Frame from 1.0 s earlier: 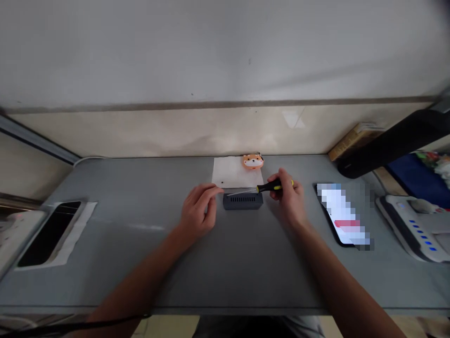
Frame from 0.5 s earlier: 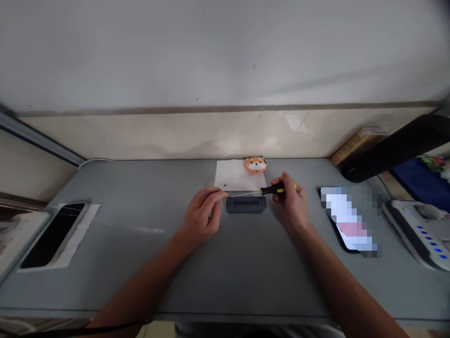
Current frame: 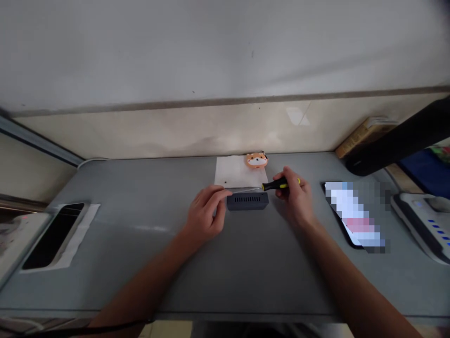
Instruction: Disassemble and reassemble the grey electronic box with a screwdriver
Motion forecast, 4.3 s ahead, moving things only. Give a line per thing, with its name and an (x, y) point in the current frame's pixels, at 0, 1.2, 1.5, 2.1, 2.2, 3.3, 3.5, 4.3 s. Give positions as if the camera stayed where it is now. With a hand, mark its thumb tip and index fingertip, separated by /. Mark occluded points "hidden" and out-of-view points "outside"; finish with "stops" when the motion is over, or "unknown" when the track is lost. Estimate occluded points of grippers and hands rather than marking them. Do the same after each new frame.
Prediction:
black and yellow screwdriver: (272, 185) (265, 181) (259, 183) (270, 179) (273, 180) (291, 182) stops
grey electronic box: (247, 200) (248, 200) (241, 202) (234, 201) stops
left hand: (220, 199)/(232, 196) (230, 202)/(240, 194) (226, 202)/(236, 197) (227, 204)/(238, 202) (229, 205)/(240, 201) (230, 207)/(245, 194) stops
right hand: (282, 165)/(275, 182) (272, 169)/(260, 178) (267, 172)/(257, 181) (282, 165)/(269, 176) (286, 164)/(273, 175) (309, 160)/(300, 177) stops

